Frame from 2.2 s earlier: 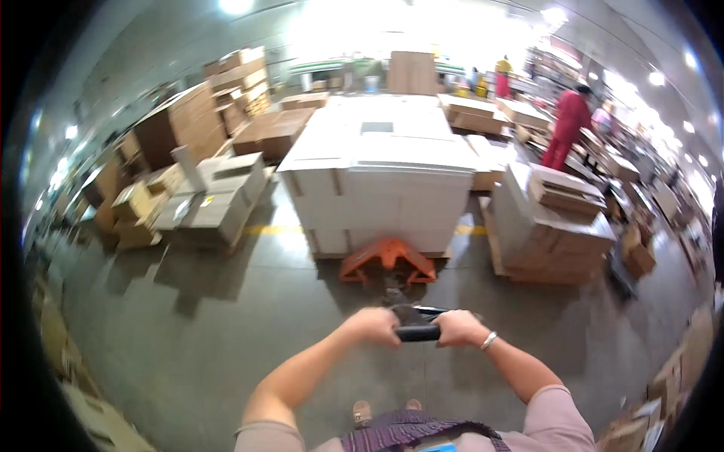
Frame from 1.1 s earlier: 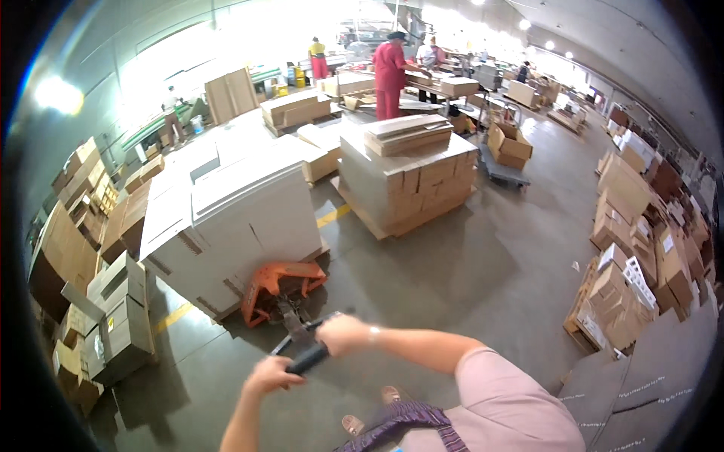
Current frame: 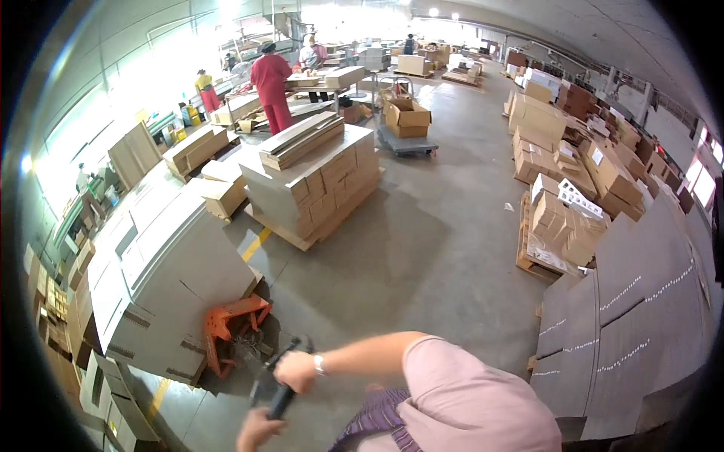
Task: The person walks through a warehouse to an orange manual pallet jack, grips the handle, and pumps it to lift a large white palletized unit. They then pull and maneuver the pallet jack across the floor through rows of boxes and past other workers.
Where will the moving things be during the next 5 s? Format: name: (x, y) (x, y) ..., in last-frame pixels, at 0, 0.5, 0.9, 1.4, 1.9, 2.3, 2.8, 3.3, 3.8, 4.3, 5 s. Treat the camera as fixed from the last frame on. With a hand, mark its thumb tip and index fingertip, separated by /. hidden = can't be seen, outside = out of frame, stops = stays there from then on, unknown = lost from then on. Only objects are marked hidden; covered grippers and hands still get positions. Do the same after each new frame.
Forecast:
orange manual pallet jack: (224, 322) (225, 322) (224, 318) (224, 322) (219, 324) (211, 323) (207, 324) (205, 330) (179, 323) (170, 314) (190, 333)
left hand: (288, 426)/(279, 425) (309, 431)/(300, 427) (316, 437)/(302, 435) (267, 418)/(261, 416) (256, 415)/(250, 414) (324, 442)/(311, 441) (323, 440)/(309, 437) (188, 371)/(183, 369) (165, 341)/(165, 339) (171, 346)/(172, 349) (291, 425)/(279, 426)
right hand: (303, 386)/(297, 384) (324, 397)/(317, 395) (328, 402)/(324, 399) (284, 378)/(279, 375) (274, 372)/(269, 371) (333, 404)/(328, 403) (330, 405)/(328, 401) (215, 337)/(207, 330) (192, 311)/(190, 306) (196, 319)/(194, 312) (301, 389)/(296, 384)

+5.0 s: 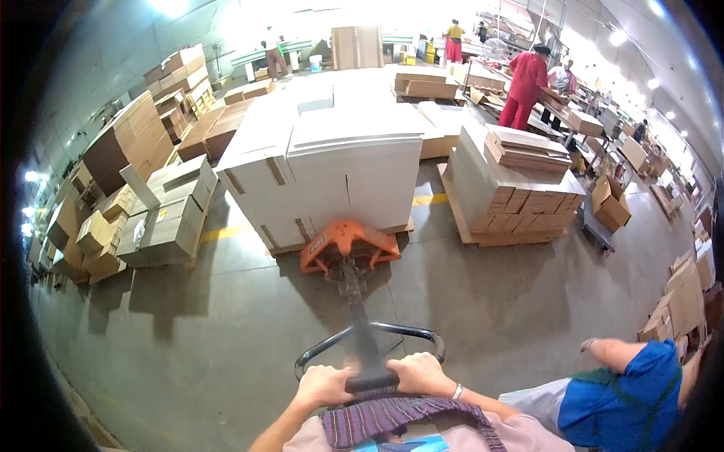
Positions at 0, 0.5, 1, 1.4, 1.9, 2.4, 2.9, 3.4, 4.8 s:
orange manual pallet jack: (345, 241) (342, 260) (330, 264) (340, 257) (332, 263) (341, 278) (384, 302) (416, 312) (450, 366)
pallet stacked with white panels: (328, 156) (328, 156) (328, 156) (328, 156) (328, 156) (317, 196) (368, 217) (400, 236) (442, 309)
left hand: (354, 389)/(341, 378) (346, 363)/(338, 352) (350, 362)/(342, 354) (352, 381)/(343, 373) (360, 403)/(353, 396) (357, 403)/(353, 396) (367, 413)/(360, 404) (374, 431)/(366, 423) outside
right hand: (399, 374)/(398, 366) (403, 346)/(398, 341) (407, 347)/(402, 341) (409, 366)/(404, 361) (405, 394)/(409, 385) (409, 389)/(408, 385) (414, 396)/(409, 391) (421, 416)/(418, 412) (438, 451)/(436, 447)

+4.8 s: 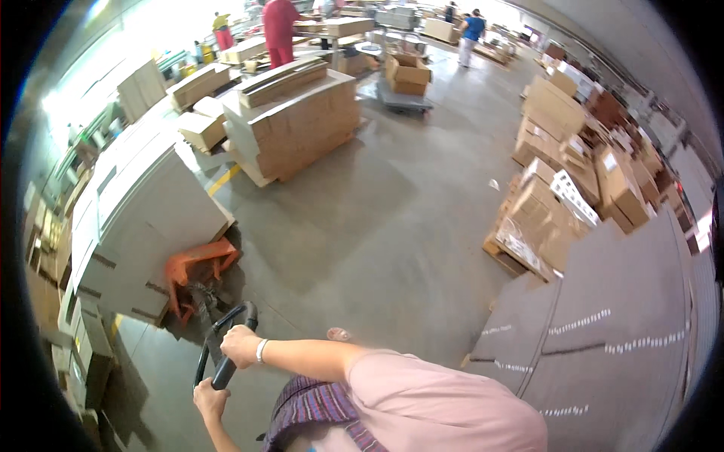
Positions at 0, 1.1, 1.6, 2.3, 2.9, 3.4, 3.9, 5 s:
orange manual pallet jack: (187, 269) (204, 246) (222, 263) (252, 251) (278, 214) (284, 209) (269, 220) (175, 274)
pallet stacked with white panels: (134, 226) (151, 207) (154, 212) (175, 205) (204, 176) (211, 173) (201, 180) (174, 251)
left hand: (227, 393)/(218, 388) (292, 347)/(283, 347) (319, 335)/(311, 337) (365, 318)/(355, 320) (388, 277)/(380, 282) (398, 269)/(390, 275) (401, 267)/(395, 273) (112, 251)/(100, 249)
right hand: (245, 357)/(242, 354) (304, 297)/(299, 298) (330, 287)/(324, 289) (367, 267)/(364, 269) (382, 234)/(379, 236) (390, 229)/(386, 232) (395, 229)/(389, 228) (131, 221)/(137, 210)

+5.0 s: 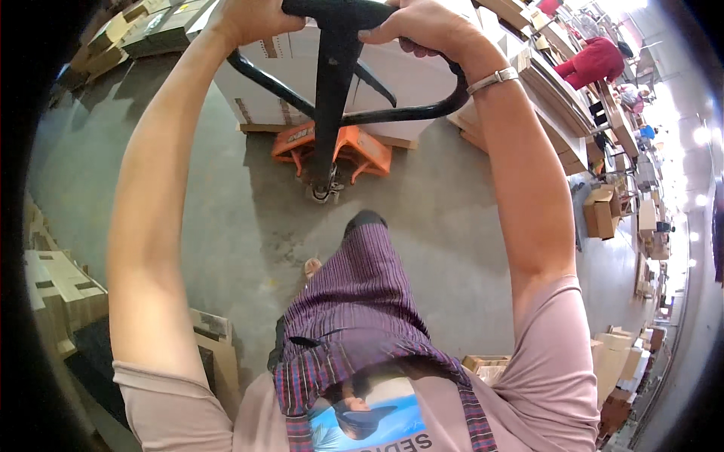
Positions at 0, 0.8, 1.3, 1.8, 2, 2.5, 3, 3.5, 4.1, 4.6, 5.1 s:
orange manual pallet jack: (330, 144) (325, 106) (309, 112) (300, 110) (311, 106) (393, 81) (426, 87) (425, 91) (391, 91) (371, 97) (395, 102)
pallet stacked with white panels: (339, 73) (321, 44) (305, 46) (306, 45) (321, 44) (408, 37) (443, 39) (470, 33) (421, 38) (405, 32) (419, 28)
left hand: (295, 21)/(285, 0) outside outside outside outside (353, 13)/outside (370, 23)/outside (290, 4)/outside outside (311, 11)/outside (350, 12)/(356, 3)
right hand: (364, 35)/(384, 34) (382, 13)/(400, 13) (390, 25)/(406, 24) (410, 28)/(418, 0) (428, 19)/outside (417, 3)/outside outside (412, 8)/(412, 3) (422, 12)/(423, 4) (422, 20)/(422, 6) (412, 2)/outside

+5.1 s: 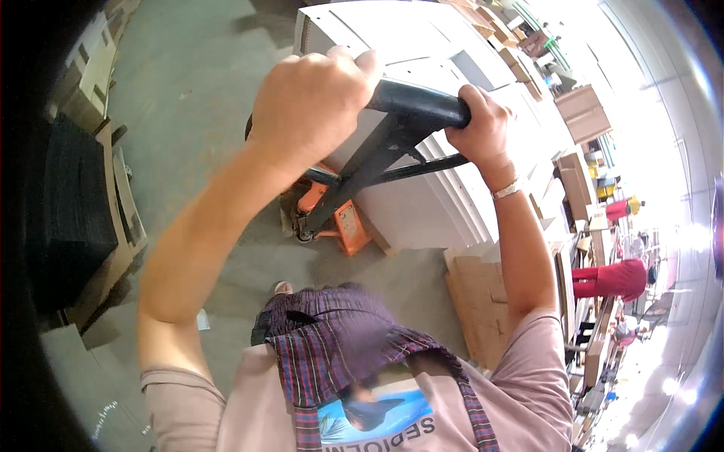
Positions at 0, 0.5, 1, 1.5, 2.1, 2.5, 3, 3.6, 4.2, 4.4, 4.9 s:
orange manual pallet jack: (325, 207) (397, 194) (414, 205) (417, 221) (291, 224) (188, 229) (190, 290) (206, 278) (181, 254) (170, 256) (208, 196)
pallet stacked with white panels: (419, 147) (469, 145) (480, 156) (492, 161) (405, 95) (277, 106) (234, 200) (272, 191) (238, 143) (220, 147) (286, 99)
left hand: (344, 82)/(351, 75) (353, 100)/(362, 92) (331, 98)/(343, 78) (317, 91)/(327, 74) (280, 90)/(285, 71) (163, 251)/(161, 243) (147, 352)/(146, 350) (98, 268)/(93, 267) (100, 194)/(94, 191) (119, 166)/(113, 161) (282, 33)/(282, 24)
right hand: (451, 116)/(455, 99) (440, 90)/(445, 80) (426, 80)/(427, 67) (424, 89)/(421, 78) (374, 172)/(397, 162) (250, 360)/(268, 351) (216, 409)/(221, 404) (163, 376)/(166, 370) (135, 322)/(140, 315) (158, 303)/(164, 299) (247, 150)/(274, 155)

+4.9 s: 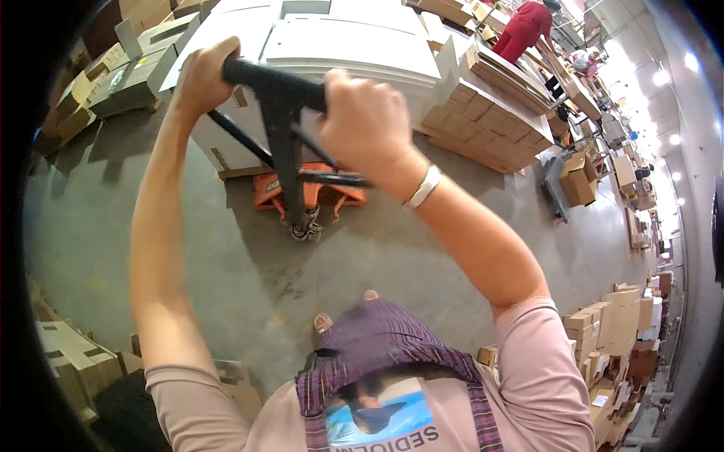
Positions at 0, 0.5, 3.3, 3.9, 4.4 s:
orange manual pallet jack: (308, 186) (308, 147) (319, 147) (302, 111) (270, 137)
pallet stacked with white panels: (305, 79) (310, 85) (320, 99) (316, 15) (284, 13)
left hand: (237, 62)/(235, 55) (282, 21)/(268, 20) (238, 35)/(231, 35) (239, 53)/(236, 51) (240, 57)/(237, 55)
right hand: (322, 116)/(343, 102) (358, 58)/(363, 58) (354, 31)/(352, 29) (349, 62)/(350, 52) (348, 69)/(354, 57)

